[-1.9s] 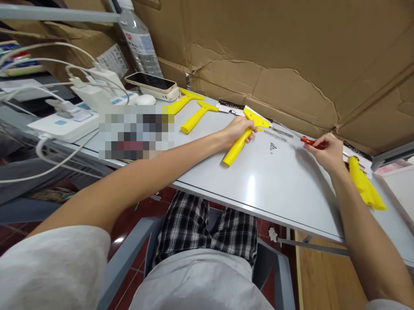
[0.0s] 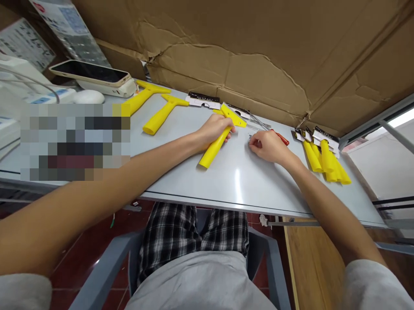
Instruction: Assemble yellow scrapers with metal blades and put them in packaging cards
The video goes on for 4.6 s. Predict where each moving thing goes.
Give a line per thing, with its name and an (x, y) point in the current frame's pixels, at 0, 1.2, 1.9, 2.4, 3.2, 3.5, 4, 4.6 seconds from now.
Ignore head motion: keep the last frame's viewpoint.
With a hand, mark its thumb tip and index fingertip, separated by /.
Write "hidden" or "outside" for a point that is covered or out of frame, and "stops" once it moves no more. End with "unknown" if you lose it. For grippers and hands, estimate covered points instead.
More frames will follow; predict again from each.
yellow scraper with metal blade: (219, 141) (217, 128) (221, 147) (220, 151) (218, 152) (218, 152) (224, 142) (222, 135)
left hand: (235, 124)/(232, 124) (228, 98)/(230, 108) (245, 136)/(242, 134) (241, 139)/(243, 137) (240, 139)/(245, 138) (241, 140)/(244, 139) (243, 135)/(244, 133) (239, 126)/(239, 123)
right hand: (251, 146)/(251, 146) (250, 142)/(249, 142) (248, 135)/(247, 134) (245, 140)/(244, 138) (246, 142)/(245, 140) (243, 143)/(249, 135) (255, 130)/(256, 127) (259, 140)/(254, 137)

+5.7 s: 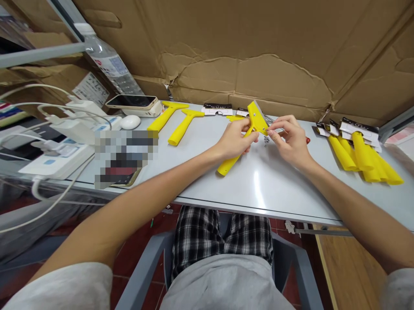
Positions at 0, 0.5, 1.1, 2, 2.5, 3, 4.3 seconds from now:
yellow scraper with metal blade: (241, 146) (240, 143) (240, 132) (243, 153) (243, 154) (244, 156) (248, 160)
left hand: (259, 134)/(259, 132) (253, 139)/(256, 129) (250, 132)/(255, 123) (265, 140)/(261, 137) (266, 148)/(262, 141) (266, 147)/(263, 143) (266, 146)/(265, 141)

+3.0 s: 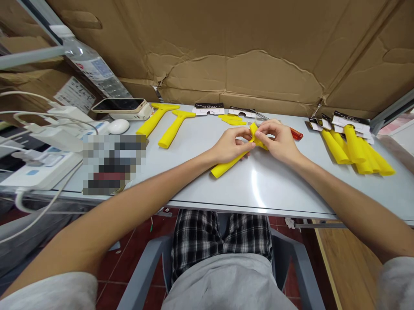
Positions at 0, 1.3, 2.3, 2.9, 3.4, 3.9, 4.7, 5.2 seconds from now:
yellow scraper with metal blade: (237, 155) (241, 158) (234, 150) (233, 148) stops
red-handled screwdriver: (285, 127) (285, 127) (285, 127) (281, 126) (294, 100) (313, 102) (305, 101) (302, 103)
small metal screw: (256, 133) (257, 133) hidden (251, 126) (245, 122) (246, 122) (244, 119) (244, 120)
left hand: (258, 145)/(255, 140) (258, 144)/(257, 139) (252, 135)/(248, 130) (248, 132)/(247, 129) (242, 128)/(238, 124) (243, 130)/(240, 126) stops
right hand: (255, 133)/(256, 134) (255, 131)/(257, 133) (260, 139)/(248, 127) (280, 128)/(281, 121) (313, 94)/(312, 94) (365, 76)/(355, 81) (357, 75)/(347, 83) (359, 74)/(346, 83)

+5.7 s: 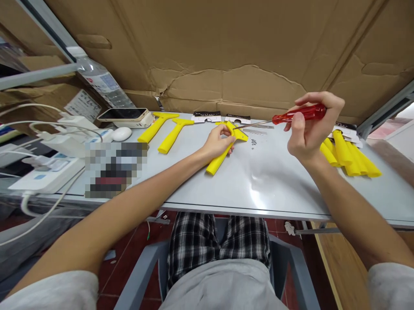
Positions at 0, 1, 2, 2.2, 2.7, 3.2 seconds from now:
red-handled screwdriver: (284, 114) (275, 120) stops

